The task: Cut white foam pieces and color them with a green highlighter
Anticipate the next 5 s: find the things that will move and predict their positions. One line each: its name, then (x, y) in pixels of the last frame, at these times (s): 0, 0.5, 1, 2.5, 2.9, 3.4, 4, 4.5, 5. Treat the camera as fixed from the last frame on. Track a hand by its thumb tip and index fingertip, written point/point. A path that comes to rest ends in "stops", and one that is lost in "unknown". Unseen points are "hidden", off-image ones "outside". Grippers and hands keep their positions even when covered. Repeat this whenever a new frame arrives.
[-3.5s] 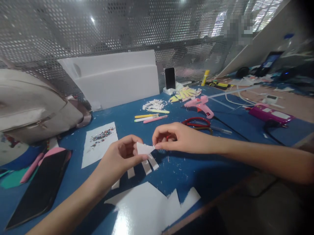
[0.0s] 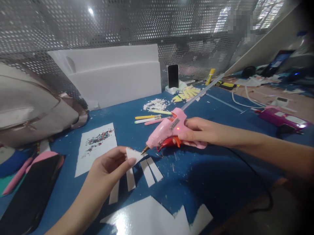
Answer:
light pink hot glue gun: (172, 128) (173, 128) (174, 128) (212, 105) (206, 111) (215, 102) (214, 106) stops
left hand: (138, 157)/(135, 159) (138, 157)/(136, 159) (141, 160)/(137, 166) (137, 157)/(133, 159) (136, 157)/(133, 160) (137, 157)/(133, 161) (136, 158)/(134, 160) (131, 158)/(127, 158) (131, 159)/(128, 159)
right hand: (175, 137)/(192, 144) (177, 137)/(193, 144) (179, 139)/(193, 145) (214, 108)/(215, 108) (211, 114)/(209, 112) (214, 108)/(214, 110) (227, 119)/(229, 111) (146, 159)/(147, 157) (140, 157)/(141, 156)

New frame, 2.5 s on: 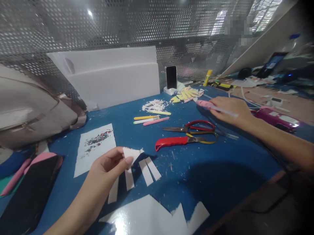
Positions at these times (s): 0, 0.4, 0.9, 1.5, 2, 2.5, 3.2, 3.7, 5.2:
white triangular foam piece: (132, 154) (131, 154) (131, 155) (131, 156) (127, 157) (128, 158) (130, 160) (131, 161) (132, 163)
light pink hot glue gun: (208, 105) (202, 112) (212, 103) (210, 106) stops
left hand: (135, 157)/(132, 159) (134, 156)/(131, 159) (135, 157)/(132, 160) (135, 158)/(132, 160) (129, 158)/(126, 158) (130, 159)/(127, 158) (134, 161)/(129, 166) (134, 161)/(130, 167) (135, 164)/(131, 170)
right hand: (210, 108)/(211, 108) (207, 115)/(206, 113) (211, 108)/(211, 110) (223, 118)/(226, 111) (144, 158)/(146, 156) (138, 156)/(139, 155) (139, 162)/(143, 158) (140, 163)/(144, 159) (144, 163)/(144, 163)

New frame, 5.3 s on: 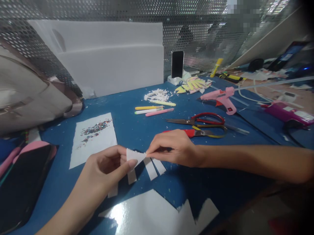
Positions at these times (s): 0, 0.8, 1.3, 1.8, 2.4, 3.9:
white triangular foam piece: (135, 156) (134, 154) (136, 156) (138, 158) (138, 158) (133, 165)
left hand: (140, 157)/(132, 165) (134, 157)/(132, 152) (134, 156)/(136, 157) (135, 160)/(136, 160) (137, 160)/(136, 161) (141, 166)/(142, 151)
right hand: (149, 157)/(150, 158) (149, 156)/(148, 151) (149, 157)/(147, 154) (148, 160)/(145, 154) (149, 158)/(143, 151) (142, 167)/(148, 153)

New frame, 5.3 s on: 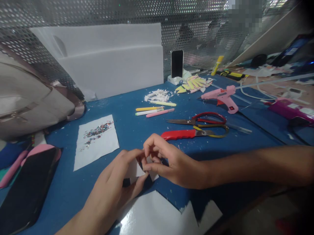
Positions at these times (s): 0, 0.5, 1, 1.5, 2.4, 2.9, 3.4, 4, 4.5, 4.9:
white triangular foam piece: (135, 170) (136, 171) (133, 168) (130, 172) (132, 175) (131, 173) (130, 168) (134, 158) (130, 155) (132, 157)
left hand: (142, 169)/(143, 155) (143, 169)/(144, 156) (147, 171)/(139, 152) (147, 172)/(137, 159) (144, 174)/(139, 167) (145, 174)/(138, 165) (142, 172)/(140, 154) (136, 164)/(136, 137) (135, 155)/(128, 147) (140, 157)/(132, 152)
right hand: (143, 170)/(149, 159) (144, 169)/(149, 160) (144, 166)/(149, 154) (141, 175)/(148, 155) (143, 182)/(149, 154) (144, 181)/(150, 155) (144, 161)/(147, 156) (146, 154)/(148, 152) (144, 154)/(144, 152) (146, 156)/(144, 154)

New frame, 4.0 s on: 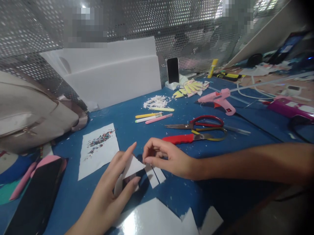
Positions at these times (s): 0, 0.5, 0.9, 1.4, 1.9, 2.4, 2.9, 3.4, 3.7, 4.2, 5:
left hand: (135, 172)/(134, 145) (134, 163)/(128, 155) (139, 164)/(132, 160) (139, 165)/(134, 161) (139, 166)/(133, 164) (138, 164)/(134, 165) (136, 167)/(133, 166) (137, 169)/(133, 166) (138, 168)/(135, 165) stops
right hand: (144, 162)/(146, 159) (143, 161)/(143, 159) (144, 164)/(143, 162) (144, 165)/(146, 164) (144, 167)/(146, 165) (142, 163)/(144, 164) (143, 165)/(144, 159) (143, 168)/(145, 165) (143, 170)/(147, 166) (144, 171)/(149, 167) (143, 171)/(149, 169)

